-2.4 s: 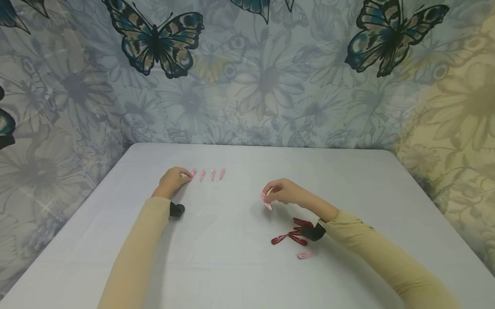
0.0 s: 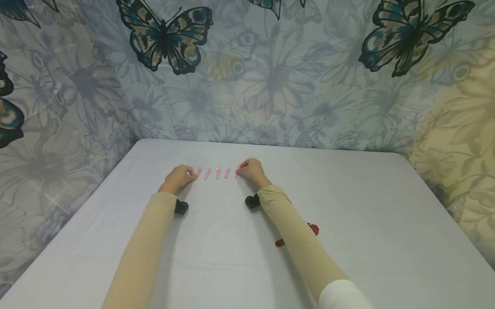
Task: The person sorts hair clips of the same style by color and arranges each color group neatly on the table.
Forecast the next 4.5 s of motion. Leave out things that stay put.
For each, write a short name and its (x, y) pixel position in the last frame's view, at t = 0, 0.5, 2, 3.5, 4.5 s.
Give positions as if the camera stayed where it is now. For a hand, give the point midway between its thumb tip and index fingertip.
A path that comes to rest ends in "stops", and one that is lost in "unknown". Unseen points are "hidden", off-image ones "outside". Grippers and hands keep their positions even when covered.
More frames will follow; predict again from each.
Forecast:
pink hair clip: (312, 261) (312, 261) (312, 261) (301, 250) (263, 186)
right hand: (245, 171) (246, 167) (289, 231) (308, 252) (268, 183)

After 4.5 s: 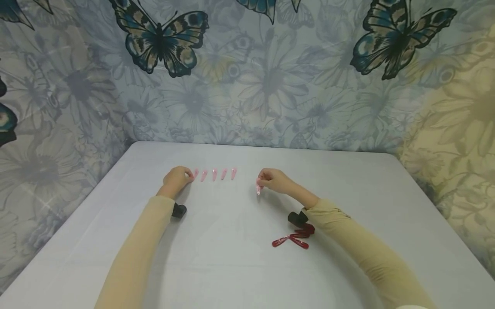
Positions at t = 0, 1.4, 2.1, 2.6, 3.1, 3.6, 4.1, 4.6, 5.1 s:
pink hair clip: (259, 186) (241, 173) stops
left hand: (198, 180) (197, 179) (196, 180) (196, 179) (199, 169) (228, 175) (267, 227) (285, 241) (285, 246)
right hand: (265, 183) (248, 172) (246, 168) (257, 166) (273, 172) (291, 191) (311, 226) (312, 240) (310, 248)

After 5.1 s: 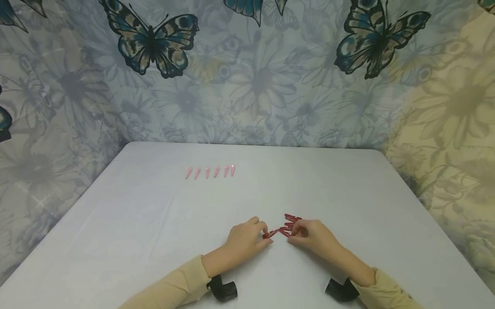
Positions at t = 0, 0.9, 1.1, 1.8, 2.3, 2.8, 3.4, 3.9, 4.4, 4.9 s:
red hair clip: (270, 233) (271, 234) (271, 234) (271, 239) (261, 238) (233, 230) (186, 195) (181, 193) stops
left hand: (275, 238) (275, 242) (276, 242) (271, 242) (267, 235) (246, 225) (193, 190) (185, 190) (185, 188) (188, 193)

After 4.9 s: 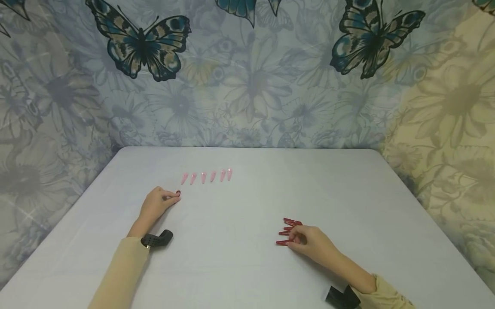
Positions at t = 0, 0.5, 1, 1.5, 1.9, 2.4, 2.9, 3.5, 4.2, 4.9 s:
red hair clip: (285, 243) (287, 244) (292, 243) (297, 232) (286, 203) (241, 191) (212, 193) (200, 189) (196, 195) (191, 195)
right hand: (297, 245) (299, 247) (301, 246) (307, 236) (292, 207) (246, 189) (218, 192) (205, 189) (203, 196) (198, 193)

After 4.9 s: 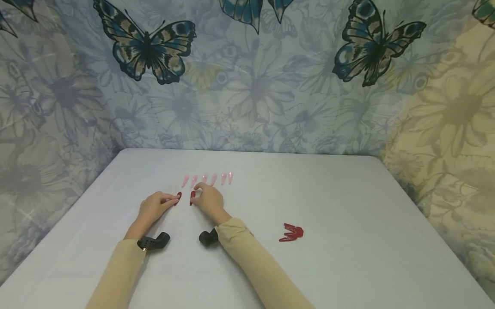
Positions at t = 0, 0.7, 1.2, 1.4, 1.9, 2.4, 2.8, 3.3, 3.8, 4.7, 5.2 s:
red hair clip: (288, 239) (288, 239) (288, 239) (288, 239) (288, 239) (288, 239) (288, 239) (288, 238) (280, 234) (240, 196) (204, 196)
right hand: (199, 196) (196, 196) (194, 198) (194, 195) (211, 199) (286, 215) (297, 239) (299, 241) (289, 235) (245, 191) (209, 193)

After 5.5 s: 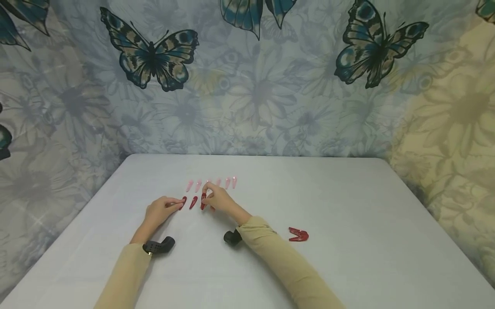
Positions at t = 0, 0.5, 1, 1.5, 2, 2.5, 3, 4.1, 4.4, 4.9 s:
red hair clip: (299, 239) (299, 239) (299, 239) (298, 239) (297, 238) (300, 229) (299, 217) (233, 211) (222, 206) (216, 200)
right hand: (208, 199) (211, 202) (213, 194) (255, 196) (307, 236) (307, 231) (307, 221) (244, 210) (228, 203) (222, 197)

